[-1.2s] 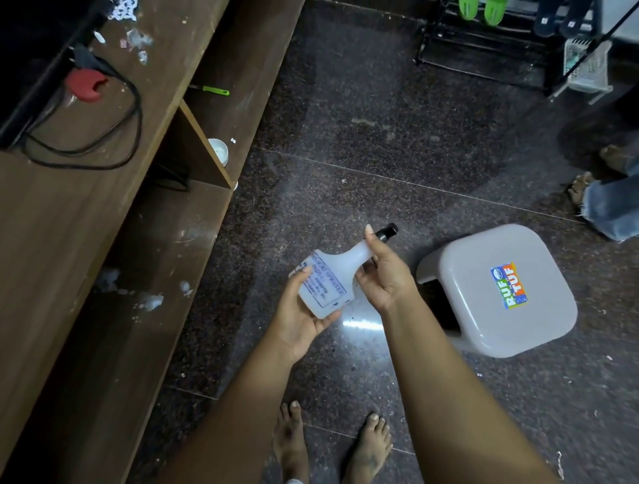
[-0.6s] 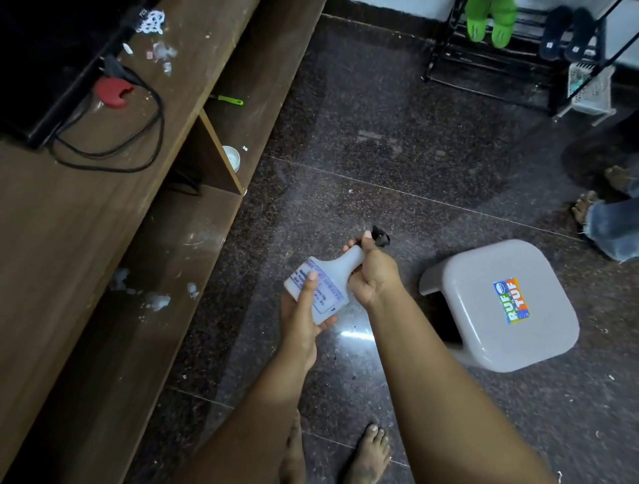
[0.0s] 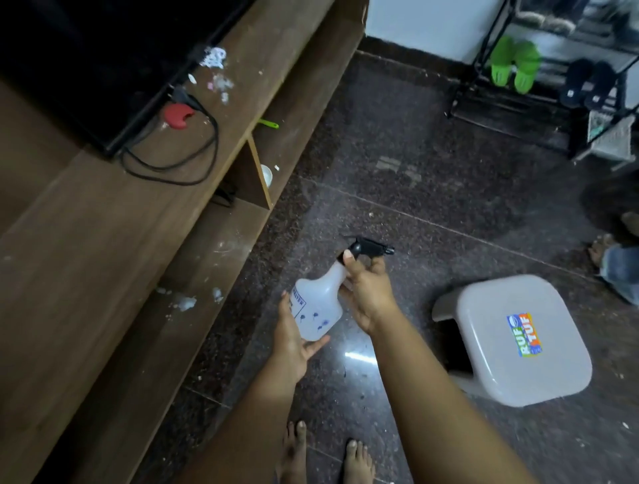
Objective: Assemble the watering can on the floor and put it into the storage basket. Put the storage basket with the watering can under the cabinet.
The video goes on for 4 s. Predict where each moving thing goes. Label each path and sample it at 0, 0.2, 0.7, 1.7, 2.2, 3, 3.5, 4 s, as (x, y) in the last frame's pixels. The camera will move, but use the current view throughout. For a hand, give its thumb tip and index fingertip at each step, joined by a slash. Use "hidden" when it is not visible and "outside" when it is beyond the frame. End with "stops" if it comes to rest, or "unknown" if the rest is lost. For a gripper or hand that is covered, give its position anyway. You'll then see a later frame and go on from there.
white spray bottle with black nozzle: (321, 297) (290, 295) outside outside outside outside outside outside
left hand: (284, 292)/(311, 297) (243, 296)/(274, 297) outside outside outside outside outside outside
right hand: (343, 254)/(347, 250) (295, 253)/(298, 255) outside outside outside outside outside outside

